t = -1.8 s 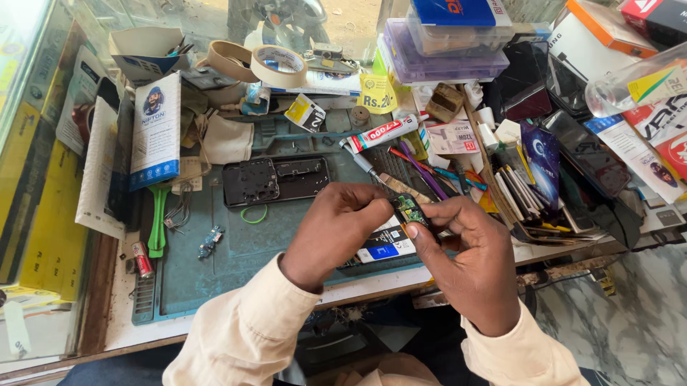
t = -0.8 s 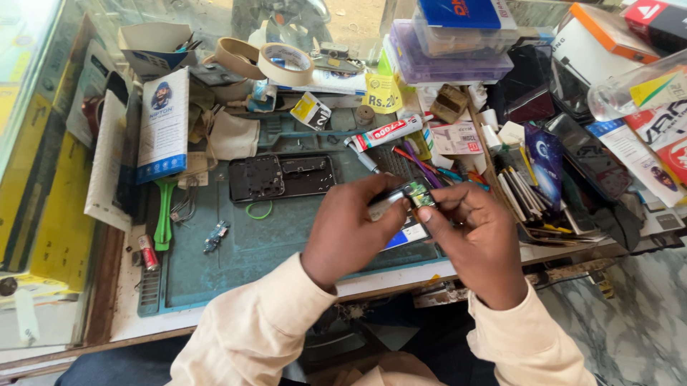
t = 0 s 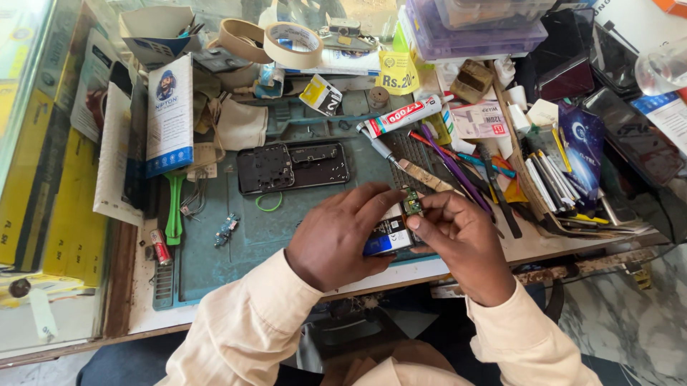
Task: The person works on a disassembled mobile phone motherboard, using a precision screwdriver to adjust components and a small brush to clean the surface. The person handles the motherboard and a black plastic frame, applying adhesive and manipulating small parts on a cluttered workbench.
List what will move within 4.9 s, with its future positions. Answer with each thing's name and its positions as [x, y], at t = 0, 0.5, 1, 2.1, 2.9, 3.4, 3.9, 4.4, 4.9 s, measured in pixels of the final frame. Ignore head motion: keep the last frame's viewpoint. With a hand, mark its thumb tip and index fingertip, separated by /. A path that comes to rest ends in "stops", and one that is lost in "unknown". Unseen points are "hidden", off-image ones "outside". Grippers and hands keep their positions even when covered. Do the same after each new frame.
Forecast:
opened phone body with battery and motherboard: [367, 233] [350, 235] [343, 235] [343, 235] [343, 235] [343, 235] [343, 235] [340, 236] [336, 238]
small green circuit board: [412, 205] [401, 221] [394, 226] [391, 228] [390, 227] [389, 227] [391, 225] [388, 225] [383, 218]
left hand: [387, 261]/[402, 192] [375, 265]/[389, 202] [366, 267]/[385, 206] [369, 268]/[383, 209] [372, 265]/[382, 211] [370, 262]/[390, 221] [377, 264]/[388, 223] [365, 262]/[381, 220] [369, 269]/[383, 221]
right hand: [414, 222]/[417, 207] [416, 233]/[412, 216] [407, 244]/[405, 216] [404, 241]/[400, 221] [410, 241]/[400, 227] [406, 245]/[398, 230] [404, 220]/[397, 205] [401, 221]/[391, 206] [398, 217]/[388, 203]

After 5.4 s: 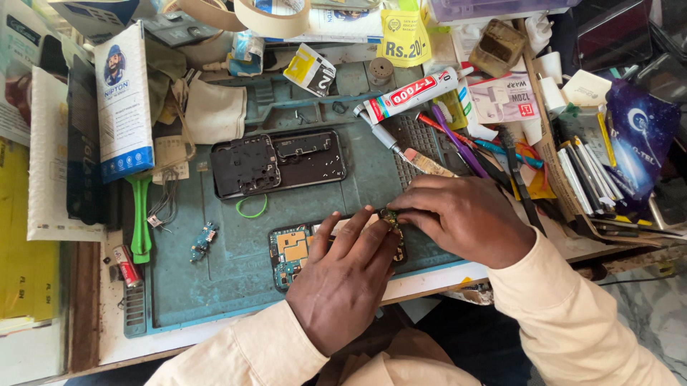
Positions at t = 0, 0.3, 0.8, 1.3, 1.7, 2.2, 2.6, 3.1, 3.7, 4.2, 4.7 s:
opened phone body with battery and motherboard: [335, 249] [335, 249] [335, 249] [335, 249] [335, 249] [336, 246] [339, 243] [346, 241] [375, 269] [376, 269] [366, 259]
small green circuit board: [391, 225] [391, 226] [390, 225] [392, 226] [392, 228] [393, 232] [396, 231] [404, 218] [417, 255] [417, 257] [421, 242]
left hand: [387, 274]/[392, 234] [386, 271]/[392, 232] [387, 271]/[393, 230] [386, 270]/[394, 232] [386, 271]/[393, 237] [385, 273]/[393, 240] [384, 283]/[401, 238] [416, 283]/[415, 242] [416, 261]/[410, 241] [415, 258]/[404, 241] [425, 246]/[420, 227]
right hand: [404, 219]/[397, 205] [403, 219]/[403, 206] [416, 227]/[408, 217] [416, 225]/[408, 213] [415, 229]/[407, 217] [465, 212]/[465, 198] [410, 246]/[415, 228] [405, 246]/[399, 241] [421, 281]/[417, 258] [420, 284]/[418, 264] [424, 263]/[415, 251]

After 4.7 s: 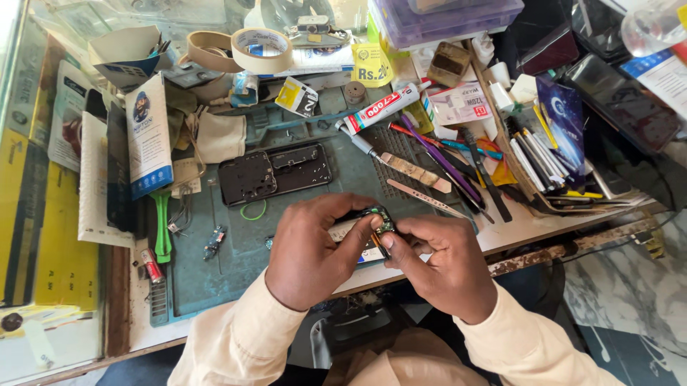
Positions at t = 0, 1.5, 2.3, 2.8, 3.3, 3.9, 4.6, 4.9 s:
small green circuit board: [380, 222] [378, 222] [380, 206] [380, 208] [376, 221] stops
small black plastic cover piece: [295, 159] [295, 159] [295, 159] [295, 159] [295, 159] [295, 159] [290, 160] [294, 144]
left hand: [376, 219]/[373, 207] [372, 229]/[367, 212] [365, 265]/[371, 212] [360, 264]/[375, 211] stops
right hand: [387, 242]/[381, 234] [384, 242]/[379, 231] [383, 226]/[381, 231] [383, 227]/[394, 236] [417, 207]/[421, 201] [395, 213]/[397, 203] [296, 170]/[299, 158] [291, 148]/[296, 143]

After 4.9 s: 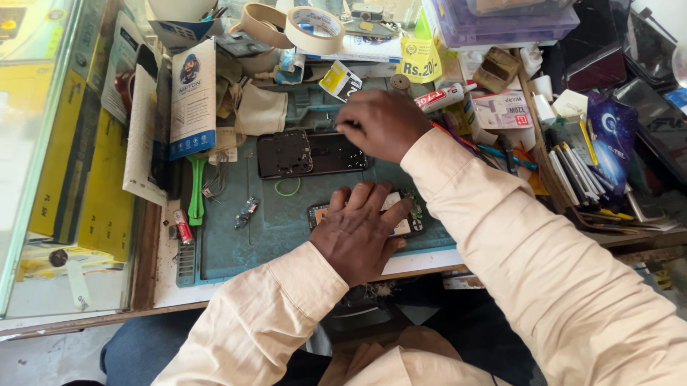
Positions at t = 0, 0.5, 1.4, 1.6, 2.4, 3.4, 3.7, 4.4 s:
small black plastic cover piece: [341, 127] [456, 161] [443, 207] [441, 207] [423, 207] [421, 209] stops
left hand: [399, 247]/[407, 201] [401, 245]/[406, 199] [403, 247]/[408, 201] [403, 246]/[408, 198] [400, 245]/[409, 203] [400, 246]/[402, 183] [399, 247]/[400, 183] [400, 246]/[404, 200]
right hand: [340, 129]/[345, 126] [460, 164]/[460, 157] [449, 213]/[447, 194] [446, 214]/[448, 193] [430, 211]/[419, 186] [428, 211]/[415, 186] [424, 210]/[411, 185] [419, 213]/[407, 188]

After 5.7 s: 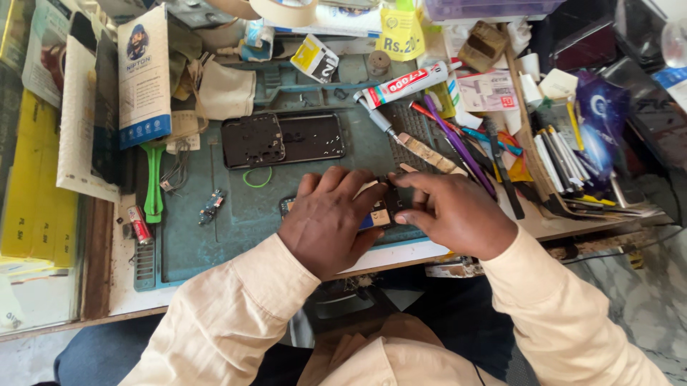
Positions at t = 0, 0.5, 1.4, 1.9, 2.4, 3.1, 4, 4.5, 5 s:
opened phone body with battery and motherboard: [341, 211] [340, 213] [387, 200] [414, 208] [410, 207] [389, 202] [337, 212] [327, 212] [329, 215]
small black plastic cover piece: [393, 200] [391, 200] [434, 203] [451, 214] [445, 213] [440, 190] [395, 208] [381, 208] hidden
left hand: [378, 237]/[384, 186] [382, 237]/[378, 152] [398, 203]/[393, 184] [397, 213]/[407, 193] [397, 204]/[400, 191] [414, 169]/[400, 163] [391, 188]/[375, 180] [379, 191]/[367, 180] [382, 192]/[369, 183]
right hand: [401, 221]/[397, 185] [399, 223]/[396, 172] [428, 226]/[437, 198] [441, 228]/[454, 204] [429, 237]/[449, 207] [426, 224]/[433, 205] [483, 165]/[485, 150] [437, 191]/[441, 176] [388, 228]/[389, 213]

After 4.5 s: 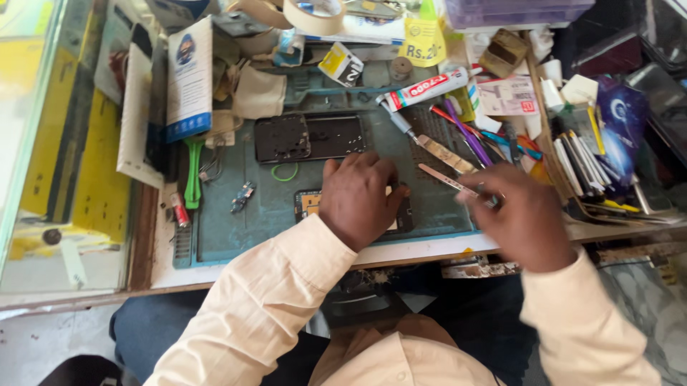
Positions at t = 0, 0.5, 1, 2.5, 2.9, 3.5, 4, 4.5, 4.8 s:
gray precision screwdriver: [400, 121] [400, 121] [400, 121] [419, 82] [418, 90] [447, 197] [445, 209] [478, 169] [492, 150]
left hand: [402, 194]/[392, 183] [406, 196]/[393, 186] [412, 204]/[406, 202] [411, 226]/[409, 195] [410, 227]/[405, 192] [411, 239]/[404, 192] [409, 236]/[409, 178] [415, 239]/[408, 178] [413, 238]/[401, 175]
right hand: [460, 196]/[465, 181] [411, 230]/[412, 215] [483, 193]/[480, 181] [413, 106]/[421, 62] [414, 110]/[431, 35] [447, 206]/[430, 171] [424, 214]/[424, 205] [484, 169]/[464, 145] [473, 173]/[491, 124]

